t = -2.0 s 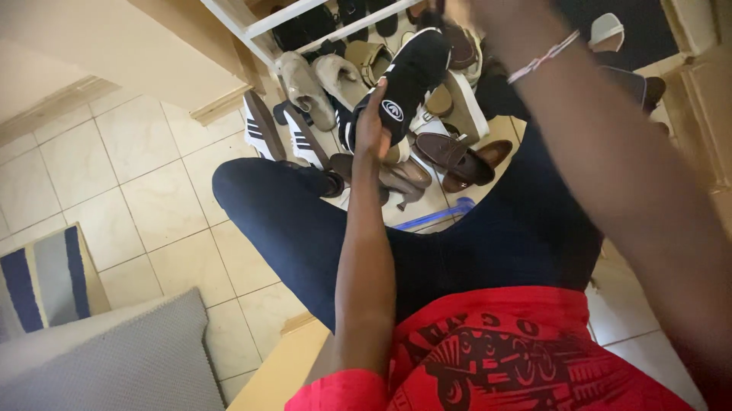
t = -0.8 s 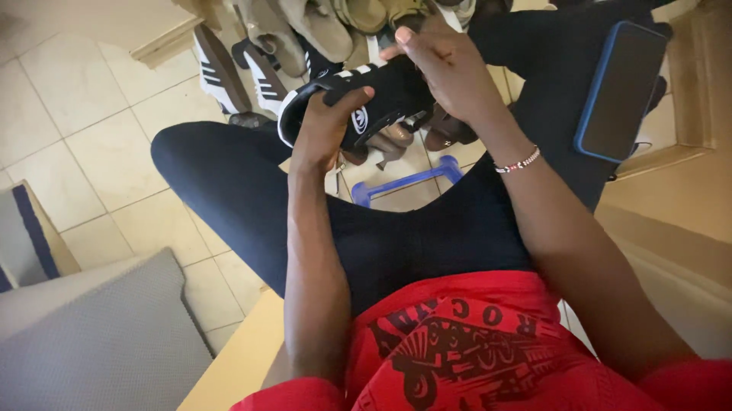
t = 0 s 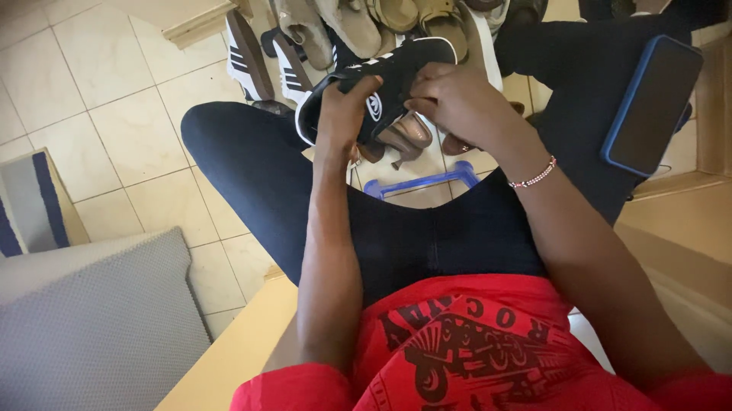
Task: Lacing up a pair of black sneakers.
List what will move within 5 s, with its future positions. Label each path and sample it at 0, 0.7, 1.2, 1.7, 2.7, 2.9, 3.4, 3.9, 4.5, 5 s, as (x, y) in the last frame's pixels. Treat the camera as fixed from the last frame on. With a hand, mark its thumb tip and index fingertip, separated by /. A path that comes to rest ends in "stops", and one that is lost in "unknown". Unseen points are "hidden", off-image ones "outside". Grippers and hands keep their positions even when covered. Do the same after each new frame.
black sneaker with white stripes: (375, 89) (389, 105) (402, 91) (410, 102) (405, 77) (402, 74) (400, 70) (385, 79) (379, 61) (350, 39)
black shoelace: (405, 94) (410, 95) (429, 84) (431, 97) (421, 95) (420, 93) (419, 95) (412, 88) (402, 83) (374, 90)
left hand: (376, 79)/(379, 87) (359, 79)/(342, 66) (400, 107)/(397, 92) (416, 114)/(413, 98) (412, 103)/(407, 88) (414, 102)/(409, 87) (412, 100)/(406, 86) (402, 96)/(399, 80) (393, 81)/(391, 66) (359, 61)/(355, 45)
right hand: (414, 106)/(412, 100) (402, 107)/(413, 103) (425, 73)/(421, 74) (428, 75)/(427, 80) (424, 83)/(428, 66) (422, 81)/(424, 74) (421, 85)/(422, 84) (415, 80)/(416, 76) (405, 87)/(410, 87) (395, 136)/(406, 138)

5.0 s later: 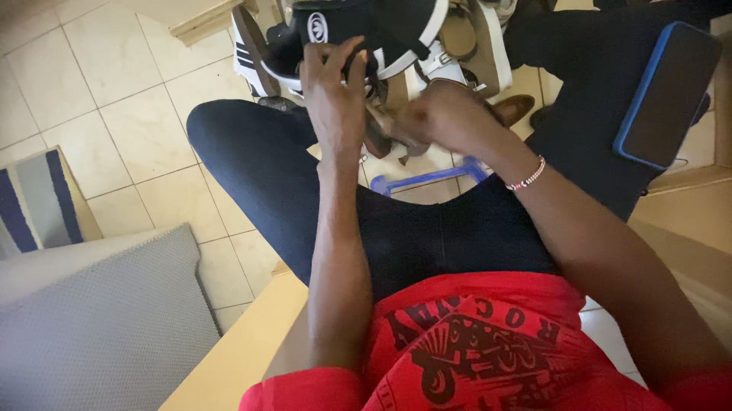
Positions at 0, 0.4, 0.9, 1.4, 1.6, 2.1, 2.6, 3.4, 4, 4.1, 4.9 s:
black sneaker with white stripes: (352, 34) (378, 37) (349, 28) (386, 17) (386, 11) (377, 23) (360, 29) (364, 27) (362, 19) (367, 18) (373, 33)
black shoelace: (377, 86) (403, 70) (372, 133) (394, 61) (396, 51) outside (422, 34) (373, 90) (382, 72) (384, 74) (396, 65)
left hand: (362, 56)/(358, 40) (395, 62)/(391, 47) (357, 58)/(353, 43) (384, 60)/(379, 40) (383, 59)/(380, 38) (377, 60)/(371, 42) (364, 59)/(357, 45) (369, 59)/(363, 46) (368, 56)/(359, 41) (376, 56)/(367, 41) (384, 66)/(378, 52)
right hand: (399, 132)/(410, 133) (398, 78)/(412, 72) (399, 169)/(398, 164) outside (478, 5)/(454, 2) outside (444, 35)/(446, 30) (383, 155)/(392, 141) (394, 82)/(403, 68) (391, 85)/(399, 65) (393, 83)/(410, 82)

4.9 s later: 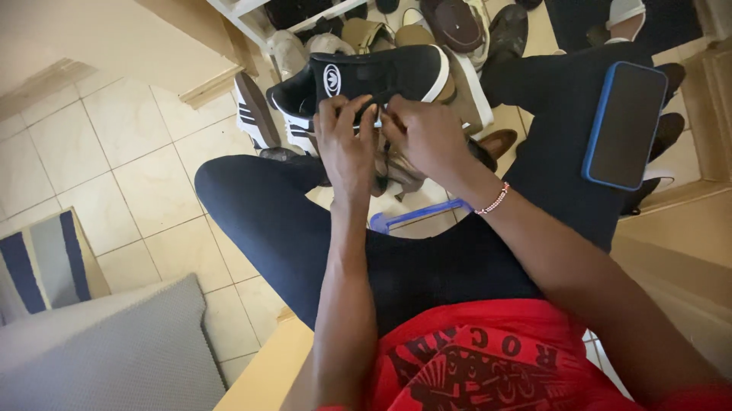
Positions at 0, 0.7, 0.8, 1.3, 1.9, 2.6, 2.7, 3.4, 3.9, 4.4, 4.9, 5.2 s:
black sneaker with white stripes: (360, 82) (367, 74) (362, 74) (397, 70) (393, 78) (365, 80) (364, 80) (359, 90) (351, 91) (353, 93) (347, 95) (348, 98)
black shoelace: (383, 107) (390, 120) (388, 131) (407, 137) (409, 126) (388, 104) (387, 106) (395, 104) (385, 109) (384, 115) (378, 115) (384, 118)
left hand: (373, 109)/(366, 98) (378, 102)/(372, 90) (371, 100)/(363, 89) (384, 101)/(385, 93) (353, 98)/(378, 88) (319, 89)/(358, 60) (318, 90)/(357, 62) (332, 94)/(360, 75) (332, 97)/(357, 80) (325, 96)/(351, 74) (326, 97)/(346, 78) (340, 100)/(356, 88)
right hand: (382, 123)/(397, 121) (389, 124)/(406, 129) (395, 122)/(414, 131) (428, 79)/(438, 51) (428, 85)/(431, 51) (409, 96)/(412, 99) (397, 108)/(405, 114) (405, 102)/(411, 99) (390, 121)/(397, 104) (395, 117)/(397, 126) (386, 120)/(385, 123) (402, 111)/(400, 126)

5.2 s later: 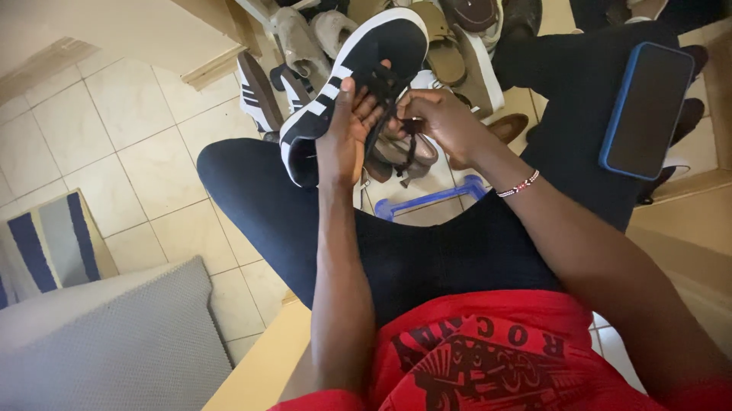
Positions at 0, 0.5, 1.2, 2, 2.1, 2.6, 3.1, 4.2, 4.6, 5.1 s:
black sneaker with white stripes: (350, 89) (352, 85) (341, 102) (311, 95) (314, 94) (271, 71) (302, 43) (334, 67) (317, 60) (311, 60)
black shoelace: (387, 110) (389, 105) (395, 104) (515, 89) (624, 50) (525, 100) (369, 76) (422, 37) (394, 64) (363, 82)
left hand: (342, 91)/(358, 79) (359, 90)/(374, 78) (395, 114)/(387, 104) (341, 91)/(339, 63) (345, 92)/(342, 66) (311, 57)/(297, 32) (347, 39)/(342, 20) (376, 74)/(378, 60) (390, 88)/(373, 85) (356, 90)/(351, 62)
right hand: (405, 103)/(403, 117) (409, 107)/(406, 120) (406, 112)/(402, 135) outside/(698, 131) outside outside (399, 118)/(410, 83) (476, 40)/(449, 61) (432, 66)/(421, 86) (394, 91)/(387, 114)

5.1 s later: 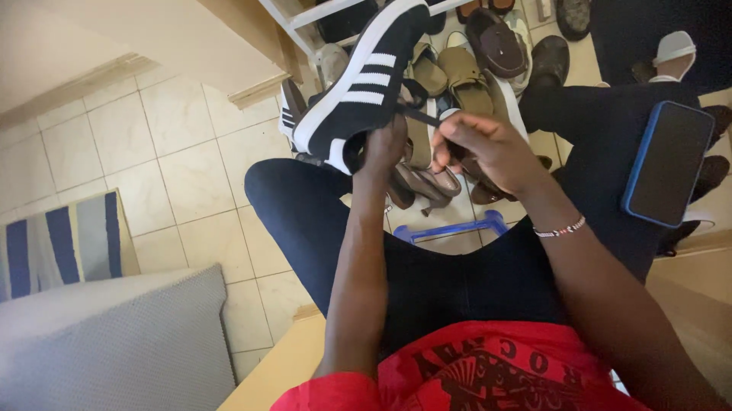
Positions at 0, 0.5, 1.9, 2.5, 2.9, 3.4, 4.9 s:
black sneaker with white stripes: (360, 89) (351, 91) (302, 59) (287, 50) (264, 32) (307, 39) (436, 119)
black shoelace: (421, 116) (566, 131) (561, 139) (592, 146) (683, 166) outside (488, 108)
left hand: (398, 119)/(397, 94) (387, 118)/(385, 112) (325, 62)/(324, 42) (334, 71)/(316, 29) (299, 66)/(297, 46) (313, 124)/(312, 93) (460, 113)/(462, 114)
right hand: (451, 127)/(439, 146) outside/(731, 191) outside outside outside outside (486, 101)/(490, 89)

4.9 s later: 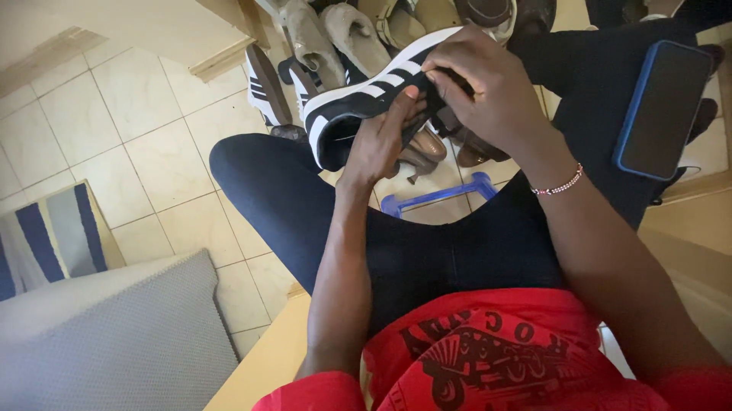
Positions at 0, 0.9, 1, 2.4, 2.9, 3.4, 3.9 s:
black sneaker with white stripes: (383, 100) (382, 99) (384, 98) (419, 49) (411, 52) (419, 49) (406, 53)
black shoelace: (430, 87) (414, 90) (415, 92) (433, 68) (427, 73) (429, 72) (420, 71)
left hand: (407, 93)/(416, 92) (406, 99)/(424, 95) (407, 96)/(421, 91) (378, 79)/(383, 88) (393, 74)/(391, 94) (411, 90)/(407, 88) (395, 79)/(392, 74)
right hand: (428, 80)/(431, 67) (416, 93)/(420, 80) (411, 96)/(415, 83) (467, 39)/(480, 1) (456, 44)/(467, 8) (461, 39)/outside (451, 43)/(463, 5)

